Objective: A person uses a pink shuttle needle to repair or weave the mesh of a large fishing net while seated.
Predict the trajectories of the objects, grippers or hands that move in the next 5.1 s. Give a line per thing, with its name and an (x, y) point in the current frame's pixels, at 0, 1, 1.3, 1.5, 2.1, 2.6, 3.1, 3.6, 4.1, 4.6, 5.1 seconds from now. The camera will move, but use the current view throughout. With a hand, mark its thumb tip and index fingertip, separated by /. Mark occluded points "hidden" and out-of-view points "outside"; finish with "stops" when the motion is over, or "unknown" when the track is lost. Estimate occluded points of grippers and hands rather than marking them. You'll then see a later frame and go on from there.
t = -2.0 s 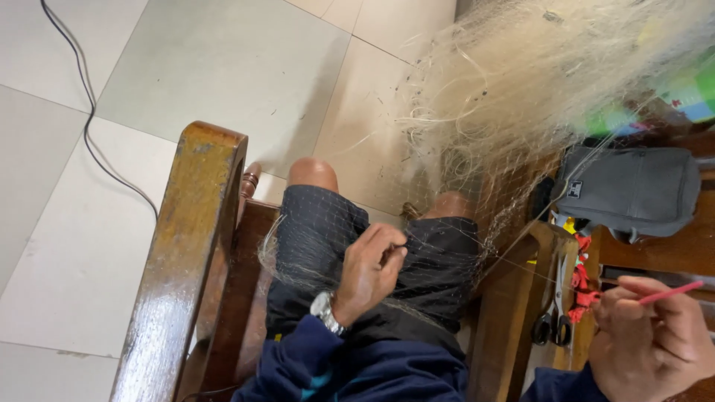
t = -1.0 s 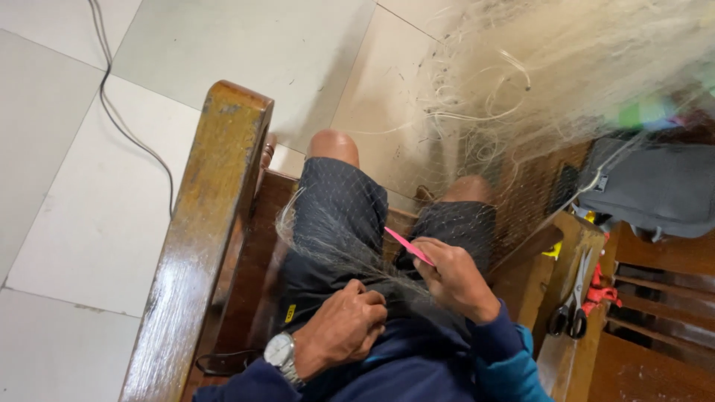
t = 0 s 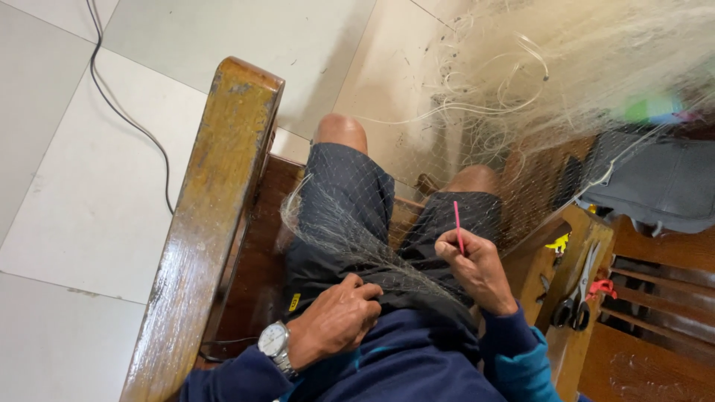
pink shuttle needle: (458, 229) (476, 242) (500, 250) (494, 256) (488, 250) (489, 242) (498, 236) (512, 220) (540, 262) (505, 238) (505, 238)
large translucent fishing net: (532, 98) (542, 105) (557, 108) (566, 110) (551, 105) (556, 108) (558, 109) (561, 110) (579, 117) (583, 119) (576, 119)
left hand: (371, 313)/(365, 324) (389, 308)/(399, 302) (417, 271)/(435, 260) (448, 265)/(467, 242) (436, 258)/(438, 252) (432, 255)/(432, 258) (429, 253)/(430, 258) (424, 248)/(426, 252) (419, 243)/(421, 252) (429, 251)/(430, 260) (421, 247)/(422, 254)
right hand: (438, 243)/(439, 253) (436, 254)/(432, 265) (451, 258)/(445, 268) (445, 265)/(443, 261) (440, 255)/(437, 254) (440, 253)/(437, 251) (450, 245)/(445, 243) (478, 243)/(481, 222) (523, 261)/(524, 255) (494, 251)/(507, 237) (578, 316)/(586, 296)

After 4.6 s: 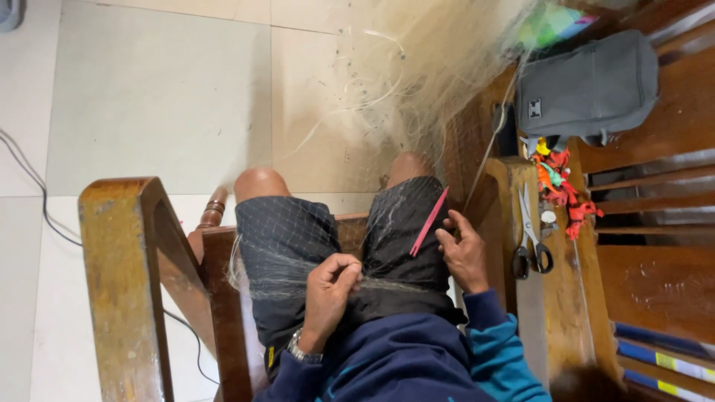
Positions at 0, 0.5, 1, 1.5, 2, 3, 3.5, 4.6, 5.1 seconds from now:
black-handled scissors: (528, 234) (529, 237) (525, 241) (398, 304) (372, 247) (388, 228) (386, 225) (367, 211) (376, 203)
large translucent fishing net: (430, 92) (424, 93) (411, 92) (401, 95) (397, 96) (388, 98) (385, 97) (373, 99) (375, 99)
left hand: (357, 265)/(359, 273) (349, 264)/(352, 270) (344, 263)/(350, 271) (343, 260)/(349, 268) (351, 269)/(356, 270) (350, 270)/(354, 264) (337, 261)/(345, 268) (332, 262)/(339, 270) (336, 264)/(344, 258)
right hand: (439, 232)/(448, 212) (531, 263)/(535, 239) (517, 271)/(512, 246) (396, 353)/(394, 310) (356, 270)/(355, 251) (361, 267)/(366, 239) (361, 264)/(365, 235) (346, 258)/(351, 226) (353, 243)/(359, 210)

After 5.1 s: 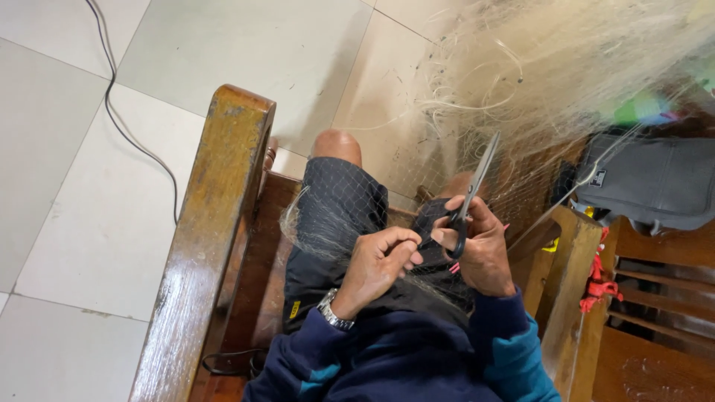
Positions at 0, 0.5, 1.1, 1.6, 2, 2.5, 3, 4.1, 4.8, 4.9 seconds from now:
black-handled scissors: (466, 204) (460, 200) (428, 192) (408, 194) (441, 211) (431, 300) (425, 295) (423, 293) (430, 224) (431, 223)
large translucent fishing net: (520, 108) (519, 108) (522, 109) (525, 109) (525, 111) (529, 112) (535, 113) (539, 113) stops
left hand: (412, 245)/(421, 243) (420, 245)/(428, 237) (399, 238)/(412, 239) (408, 240)/(410, 239) (389, 233)/(394, 240) (395, 230)/(399, 237) (398, 232)/(401, 237) (389, 226)/(392, 233) (410, 241)/(414, 246) (410, 240)/(414, 243)
right hand: (431, 233)/(448, 204) (424, 236)/(439, 205) (408, 232)/(412, 201) (397, 232)/(400, 204) (417, 255)/(418, 225) (464, 327)/(410, 325) (456, 319)/(402, 321) (436, 323)/(402, 308) (413, 256)/(415, 225) (412, 256)/(413, 223)

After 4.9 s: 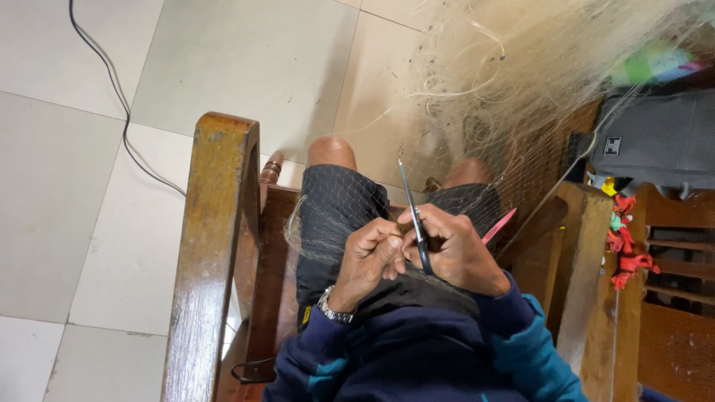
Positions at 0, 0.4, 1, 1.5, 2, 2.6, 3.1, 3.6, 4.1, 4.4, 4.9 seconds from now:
black-handled scissors: (414, 218) (455, 207) (458, 203) (489, 197) (492, 197) (482, 206) (461, 224) (440, 238) (419, 264) (452, 245) (444, 247)
left hand: (398, 236)/(404, 239) (401, 226)/(406, 234) (409, 246)/(413, 232) (434, 246)/(432, 219) (447, 238)/(446, 223) (415, 230)/(415, 232) (410, 236)/(416, 237) (379, 253)/(382, 260) (374, 258)/(378, 265) (392, 271)/(397, 279) (385, 269)/(390, 276)
right hand: (400, 252)/(396, 220) (421, 247)/(428, 213) (423, 239)/(435, 204) (450, 238)/(463, 201) (450, 236)/(464, 200) (439, 246)/(452, 215) (425, 253)/(434, 223) (407, 266)/(411, 241) (403, 275)/(406, 257) (418, 272)/(429, 251) (414, 275)/(422, 250)

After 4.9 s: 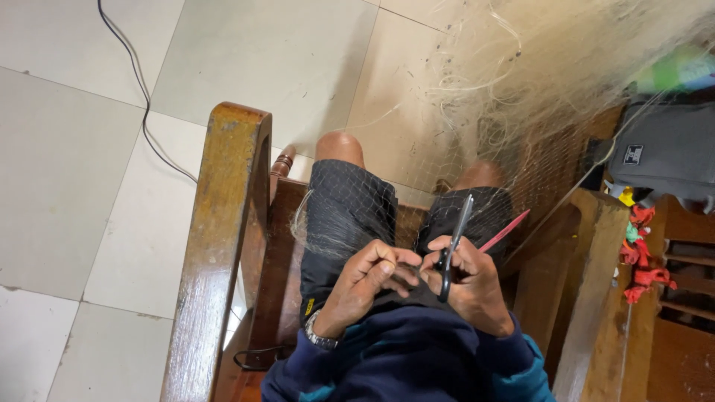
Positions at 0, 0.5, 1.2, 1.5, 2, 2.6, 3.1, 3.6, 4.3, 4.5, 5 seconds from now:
black-handled scissors: (452, 246) (480, 280) (418, 292) (417, 298) (477, 287) (437, 281) (434, 279) (436, 274) (610, 259) stops
large translucent fishing net: (526, 96) (523, 95) (526, 95) (527, 94) (527, 95) (533, 96) (536, 95) (539, 95) (563, 97) stops
left hand: (391, 264)/(396, 271) (382, 256)/(387, 265) (387, 261)/(392, 267) (384, 260)/(389, 268) (375, 258)/(386, 262) (377, 256)/(387, 255) (378, 258)/(389, 251) (376, 259)/(390, 244) (397, 244)/(398, 238) (405, 233)/(406, 226) (408, 240)/(408, 237)
right hand: (421, 273)/(430, 248) (448, 321)/(450, 292) (424, 336)/(405, 318) (421, 344)/(410, 323) (457, 326)/(459, 294) (418, 323)/(437, 278) (416, 314)/(438, 279) (419, 298)/(437, 278) (597, 287)/(619, 274) (605, 293)/(626, 290) (492, 232)/(494, 233)

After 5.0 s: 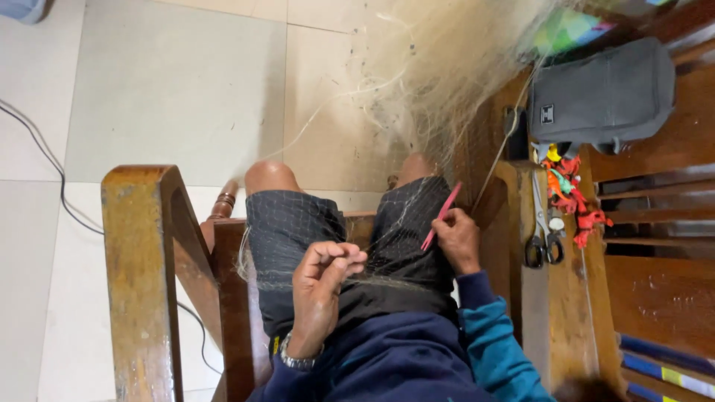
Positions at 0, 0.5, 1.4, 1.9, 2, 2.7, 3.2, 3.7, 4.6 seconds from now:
pink shuttle needle: (441, 216) (463, 254) (173, 351) (150, 371) (157, 371) (129, 384) (115, 384) (150, 377) outside
large translucent fishing net: (445, 89) (447, 87) (433, 80) (409, 86) (411, 85) (409, 90) (400, 94) (395, 92) (394, 90)
left hand: (343, 259)/(342, 255) (342, 252)/(340, 251) (337, 268)/(333, 266) (338, 251)/(335, 242) (330, 252)/(330, 251) (317, 230)/(310, 232) (380, 242)/(364, 223) (354, 258)/(345, 256) (357, 282)/(363, 267)
right hand: (436, 222)/(439, 222) (458, 247)/(452, 242) (203, 339)/(185, 325) (180, 332)/(160, 342) (193, 329)/(165, 348) (167, 335)/(141, 345) (149, 335)/(131, 349) (178, 338)/(165, 347) (186, 388)/(169, 381)

